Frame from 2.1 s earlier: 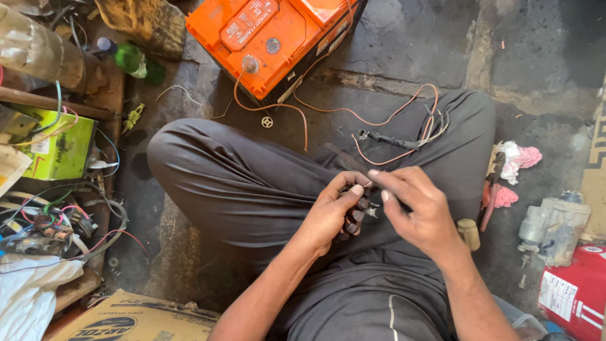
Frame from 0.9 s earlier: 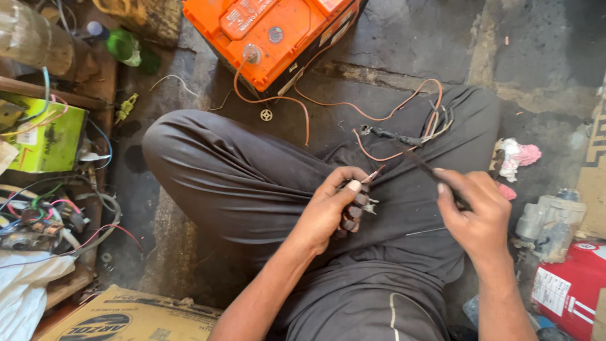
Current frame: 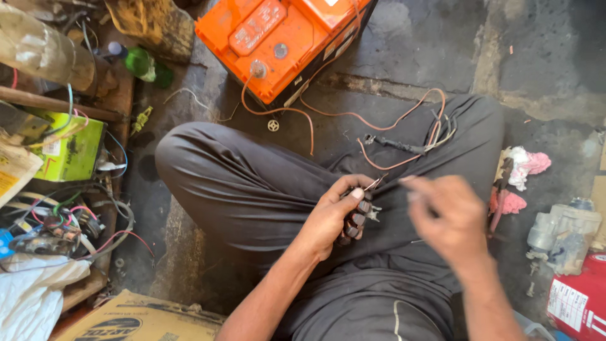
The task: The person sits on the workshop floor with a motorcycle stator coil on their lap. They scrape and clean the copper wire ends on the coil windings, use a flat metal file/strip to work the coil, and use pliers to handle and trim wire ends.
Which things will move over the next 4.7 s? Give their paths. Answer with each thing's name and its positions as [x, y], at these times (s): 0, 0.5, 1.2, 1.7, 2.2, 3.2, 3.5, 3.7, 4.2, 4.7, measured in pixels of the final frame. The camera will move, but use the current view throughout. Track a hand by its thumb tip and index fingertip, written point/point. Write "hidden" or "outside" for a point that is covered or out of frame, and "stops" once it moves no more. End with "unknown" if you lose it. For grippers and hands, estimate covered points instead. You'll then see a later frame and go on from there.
flat metal file strip: [413, 190] [414, 192] [434, 194] [440, 191] [437, 190] [429, 192] [408, 191] [434, 189] [430, 195] [426, 193]
right hand: [414, 193]/[408, 179] [417, 195]/[411, 182] [432, 196]/[430, 183] [438, 192]/[436, 180] [435, 191]/[431, 178] [426, 190]/[424, 177] [411, 193]/[404, 178] [430, 187]/[427, 174] [426, 196]/[425, 184] [421, 191]/[418, 179]

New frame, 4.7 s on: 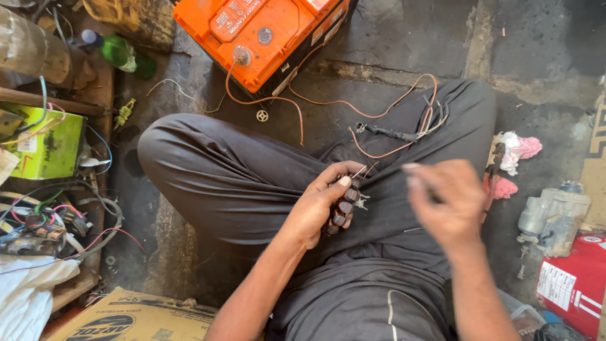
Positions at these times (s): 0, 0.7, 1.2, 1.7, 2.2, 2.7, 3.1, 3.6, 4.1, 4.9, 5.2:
copper-wound stator coil: [343, 205] [343, 204] [341, 203] [339, 202] [341, 202] [339, 201] [319, 167] [363, 241] [377, 253] [367, 247] [372, 247]
flat metal file strip: [418, 180] [389, 176] [399, 176] [424, 170] [423, 173] [445, 168] [458, 154] [440, 191] [428, 203] [437, 178] [411, 212]
left hand: [348, 179]/[362, 171] [347, 181]/[360, 169] [345, 178]/[359, 168] [340, 177]/[354, 167] [343, 178]/[358, 167] [343, 176]/[357, 166] [328, 160]/[311, 143] [361, 205]/[378, 210] [359, 213]/[386, 220] [371, 206]/[375, 205] [373, 207]/[380, 186]
right hand: [413, 179]/[410, 167] [393, 183]/[386, 170] [403, 178]/[397, 166] [426, 169]/[420, 157] [422, 173]/[416, 161] [446, 173]/[441, 157] [464, 167]/[471, 149] [438, 193]/[439, 179] [414, 214]/[408, 203] [423, 181]/[420, 169] [415, 219]/[409, 200]

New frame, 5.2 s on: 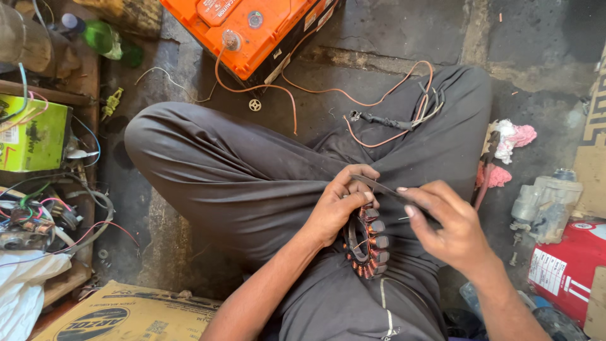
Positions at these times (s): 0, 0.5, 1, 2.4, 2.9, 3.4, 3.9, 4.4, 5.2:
copper-wound stator coil: [366, 237] [367, 237] [362, 238] [362, 239] [357, 238] [351, 240] stops
flat metal file strip: [405, 202] [380, 194] [392, 195] [388, 195] [388, 193] [407, 193] [420, 193] [424, 199] [416, 195]
left hand: [368, 196]/[375, 175] [369, 195]/[380, 178] [363, 197]/[378, 179] [359, 196]/[368, 177] [355, 195]/[364, 176] stops
right hand: [409, 208]/[404, 189] [389, 203]/[381, 187] [407, 211]/[388, 191] [398, 210]/[384, 188] [399, 206]/[385, 189] [413, 206]/[401, 188] [424, 201]/[416, 186] [427, 204]/[420, 188] [419, 203]/[409, 189]

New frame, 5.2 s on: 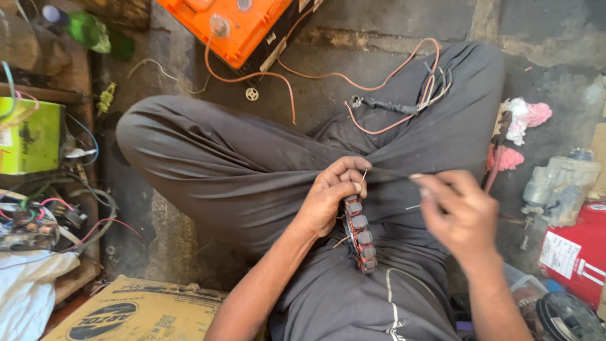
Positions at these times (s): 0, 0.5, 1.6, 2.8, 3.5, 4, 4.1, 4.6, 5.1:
copper-wound stator coil: [358, 232] [354, 236] [347, 237] [369, 246] [365, 245] stops
flat metal file strip: [422, 182] [427, 183] [372, 190] [400, 197] [434, 190] [437, 194] [424, 196] [404, 198] [385, 194]
left hand: [358, 187]/[367, 167] [359, 191]/[369, 172] [355, 192]/[363, 170] [371, 201]/[379, 181] [368, 201]/[377, 181] [366, 198]/[374, 178] stops
right hand: [425, 190]/[415, 176] [426, 188]/[418, 176] [379, 196]/[374, 185] [409, 208]/[400, 193] [434, 199]/[424, 184] [440, 205]/[431, 188] [427, 208]/[418, 193] [411, 208]/[403, 193] [396, 208]/[383, 191]

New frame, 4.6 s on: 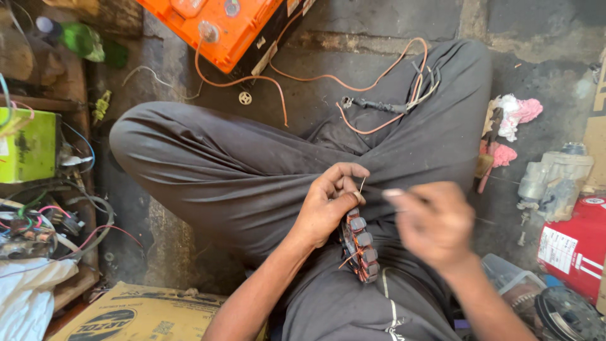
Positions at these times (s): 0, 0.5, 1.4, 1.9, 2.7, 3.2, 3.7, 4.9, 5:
copper-wound stator coil: [359, 243] [357, 244] [356, 246] [356, 247] [354, 245] [353, 245] [354, 245] [363, 256] [359, 251]
flat metal file strip: [398, 196] [379, 193] [391, 198] [383, 198] [420, 194] [404, 196] [381, 193] [401, 215] [379, 208]
left hand: [358, 197]/[366, 175] [359, 197]/[367, 177] [358, 200]/[367, 178] [357, 200]/[366, 178] [356, 198]/[365, 173] [355, 198]/[362, 176] [355, 197]/[362, 176] [363, 222]/[384, 199] [360, 218]/[383, 198]
right hand: [406, 206]/[397, 191] [390, 207]/[377, 190] [399, 209]/[387, 194] [399, 211]/[388, 197] [419, 199]/[411, 185] [410, 207]/[402, 192] [390, 204]/[379, 190] [399, 219]/[400, 206] [386, 220]/[384, 203]

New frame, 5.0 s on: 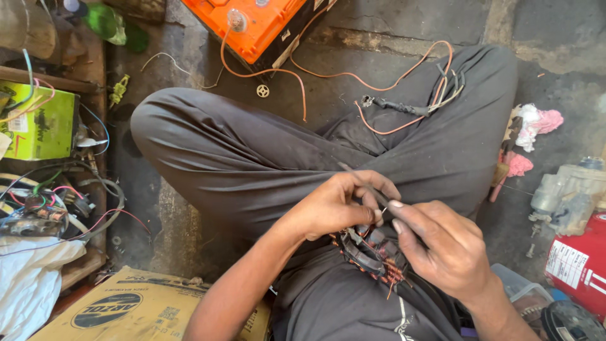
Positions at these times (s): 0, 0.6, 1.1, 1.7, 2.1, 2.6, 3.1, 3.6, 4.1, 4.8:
flat metal file strip: [394, 209] [456, 227] [453, 227] [450, 229] [456, 221] [450, 216] [455, 217] [447, 214] [436, 216] [391, 204]
left hand: [372, 218]/[396, 200] [374, 213]/[391, 195] [371, 212]/[390, 195] [372, 211]/[391, 193] [368, 206]/[386, 188] [367, 204]/[382, 189] [367, 204]/[383, 189] [364, 202]/[380, 188] [360, 203]/[378, 189] [359, 203]/[375, 188]
right hand: [399, 222]/[399, 205] [458, 236]/[447, 212] [454, 235]/[451, 216] [447, 234]/[440, 219] [460, 233]/[455, 215] [451, 226]/[449, 210] [459, 227]/[454, 209] [451, 227]/[446, 207] [437, 225]/[433, 208] [404, 214]/[394, 198]

